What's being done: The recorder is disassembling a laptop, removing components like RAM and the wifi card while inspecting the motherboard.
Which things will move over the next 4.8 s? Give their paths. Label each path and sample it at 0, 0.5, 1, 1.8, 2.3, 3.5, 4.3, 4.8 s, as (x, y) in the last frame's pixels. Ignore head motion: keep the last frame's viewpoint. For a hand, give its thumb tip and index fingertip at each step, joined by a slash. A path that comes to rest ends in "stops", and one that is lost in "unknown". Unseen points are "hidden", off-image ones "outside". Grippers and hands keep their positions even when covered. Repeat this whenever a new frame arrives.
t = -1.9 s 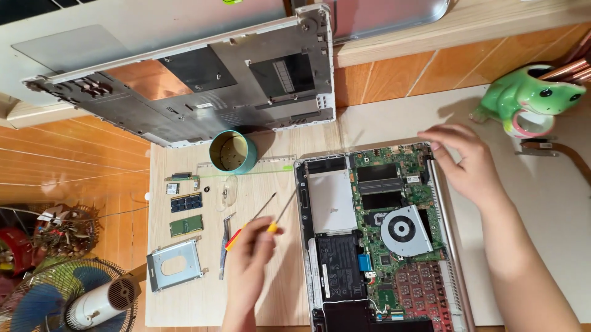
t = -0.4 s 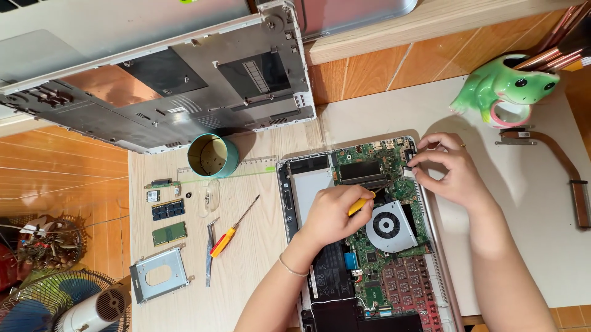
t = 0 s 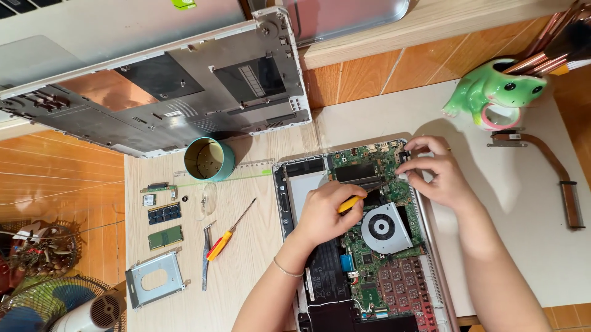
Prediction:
yellow and black screwdriver: (358, 197) (361, 193) (359, 194) (362, 196) (325, 176) (347, 202) (305, 185) (321, 194)
left hand: (360, 202)/(360, 196) (358, 200)/(361, 190) (359, 201)/(361, 192) (360, 202)/(363, 194) (320, 178)/(328, 174) (348, 207)/(346, 200) (310, 189)/(308, 183) (329, 191)/(320, 186)
right hand: (408, 175)/(401, 170) (402, 180)/(400, 168) (403, 179)/(399, 167) (405, 178)/(399, 165) (404, 176)/(402, 168) (393, 192)/(391, 183) (382, 196)/(379, 187) (361, 212)/(341, 199)

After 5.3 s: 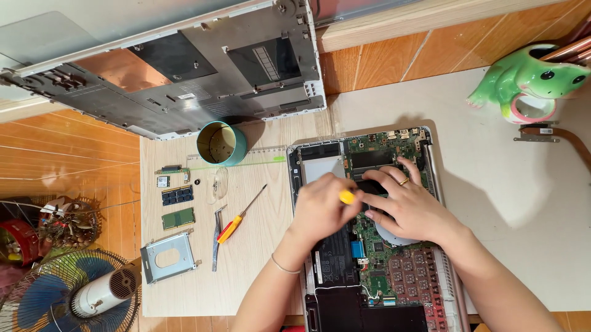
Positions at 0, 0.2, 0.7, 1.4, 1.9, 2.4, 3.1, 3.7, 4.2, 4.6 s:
yellow and black screwdriver: (348, 196) (309, 170) (338, 184) (339, 182) (357, 174) (359, 170) (323, 178) (364, 197) (369, 207) (340, 212)
left hand: (361, 194)/(350, 188) (316, 170)/(314, 168) (348, 187)/(343, 182) (343, 192)/(345, 182) (363, 179)/(360, 173) (367, 175)/(365, 170) (330, 182)/(329, 176) (369, 199)/(364, 191) (371, 211)/(371, 204) (346, 215)/(345, 209)
right hand: (369, 214)/(360, 197) (374, 213)/(364, 196) (397, 182)/(395, 177) (398, 178)/(396, 174) (397, 177)/(398, 173) (403, 175)/(403, 172) (397, 182)/(393, 175) (401, 180)/(401, 174) (400, 182)/(401, 174) (397, 184)/(400, 175)

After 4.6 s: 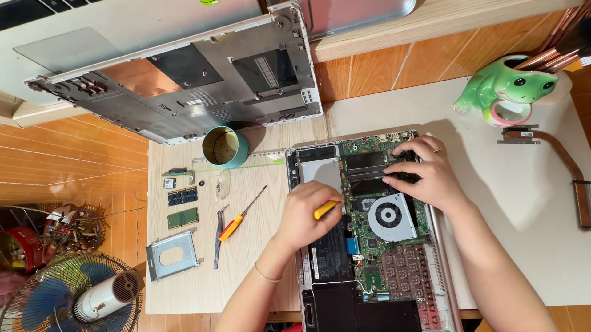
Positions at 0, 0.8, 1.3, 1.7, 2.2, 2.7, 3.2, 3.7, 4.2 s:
yellow and black screwdriver: (333, 204) (344, 151) (331, 146) (320, 155) (326, 212) (263, 230) (275, 220) stops
metal tweezers: (219, 238) (219, 238) (219, 238) (219, 238) (219, 238) (219, 238) (219, 238) (210, 228) (201, 231)
left hand: (339, 207)/(338, 202) (356, 155)/(354, 155) (344, 151)/(342, 156) (329, 158)/(326, 159) (331, 216)/(325, 207) (268, 249)/(271, 229) (246, 230)/(247, 211) (213, 231)/(207, 221) (205, 236)/(199, 231)
right hand: (387, 181)/(390, 172) (386, 180)/(393, 171) (386, 178)/(391, 168) (387, 179)/(381, 167) (388, 178)/(388, 167) (465, 241)/(466, 231) (441, 289)/(444, 273) (433, 277)/(434, 263) (433, 260)/(433, 248)

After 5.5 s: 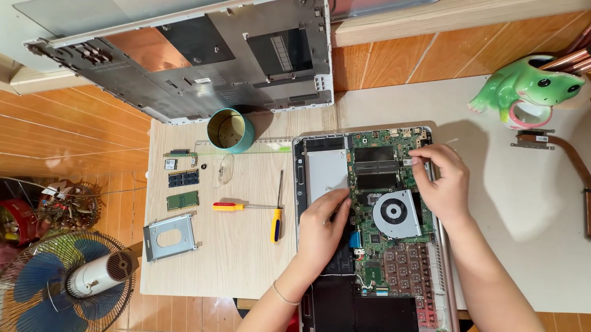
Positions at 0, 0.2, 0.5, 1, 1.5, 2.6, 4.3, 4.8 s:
yellow and black screwdriver: (278, 208) (278, 208) (278, 208) (278, 208) (278, 208) (278, 208) (264, 202) (250, 203)
metal tweezers: (336, 210) (339, 210) (344, 205) (321, 204) (385, 187) (228, 229) stops
opened laptop with exposed motherboard: (374, 240) (374, 240) (374, 240) (374, 240) (374, 240) (374, 240) hidden (403, 230)
left hand: (348, 202)/(346, 191) (351, 198)/(350, 188) (354, 193)/(352, 186) (339, 196)/(342, 189) (398, 184)/(393, 179) (222, 249)/(228, 227) (269, 223)/(275, 208) (301, 166)/(298, 146)
right hand: (417, 156)/(416, 151) (413, 157)/(413, 152) (414, 155)/(412, 152) (413, 156)/(412, 151) (417, 154)/(415, 149) (501, 200)/(500, 195) unknown

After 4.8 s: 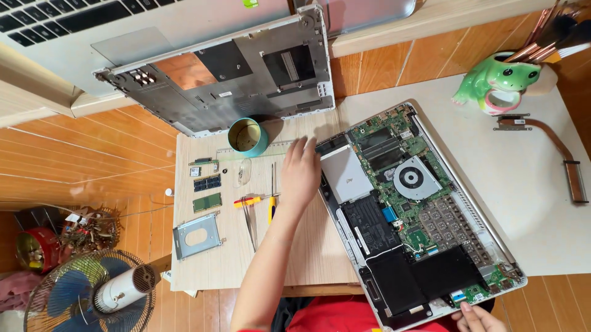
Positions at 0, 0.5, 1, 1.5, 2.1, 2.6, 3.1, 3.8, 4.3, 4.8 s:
opened laptop with exposed motherboard: (413, 214) (424, 217) (417, 237) (391, 217) (378, 201) stops
silver laptop cooling fan: (416, 179) (416, 179) (416, 179) (416, 179) (416, 179) (333, 175) (392, 162) (405, 171) (394, 172) (391, 172)
left hand: (316, 155)/(313, 138) (328, 169)/(326, 146) (313, 248)/(309, 220) (324, 278)/(306, 254) (274, 227)/(269, 221) (271, 217)/(269, 213) (267, 217)/(266, 213) (270, 217)/(269, 213) (300, 202)/(298, 196) (360, 182)/(359, 178)
right hand: (462, 306)/(457, 316) (488, 299)/(485, 307) (516, 277)/(524, 292) (485, 206)/(496, 227) (419, 190)/(434, 169) (341, 204)/(323, 169) (404, 172)/(418, 136) (424, 168)/(427, 148) (405, 164)/(399, 143) (397, 168)/(399, 152)

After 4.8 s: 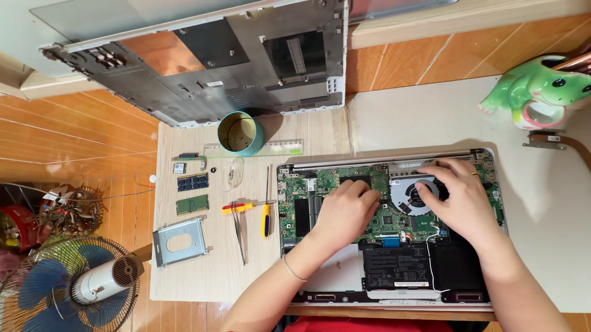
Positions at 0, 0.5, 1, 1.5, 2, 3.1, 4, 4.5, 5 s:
yellow and black screwdriver: (267, 204) (267, 204) (267, 204) (267, 204) (267, 204) (267, 204) (267, 204) (270, 213) (293, 217)
opened laptop with exposed motherboard: (391, 231) (391, 231) (391, 231) (391, 231) (391, 231) (391, 218) (400, 198) stops
silver laptop cooling fan: (413, 195) (414, 194) (420, 194) (417, 193) (413, 192) (417, 174) stops
left hand: (375, 203)/(375, 198) (368, 218)/(383, 203) (371, 217)/(385, 202) (372, 223)/(383, 203) (374, 222)/(384, 199) (330, 277)/(313, 244) (262, 236)/(261, 224) (275, 226)/(265, 206) (295, 239)/(289, 223)
right hand: (418, 188)/(423, 170) (418, 188)/(425, 173) (435, 215)/(445, 196) (430, 203)/(430, 190) (409, 207)/(413, 184) (463, 268)/(494, 237) (384, 242)/(388, 212) (386, 246)/(390, 217) (389, 241)/(390, 219)

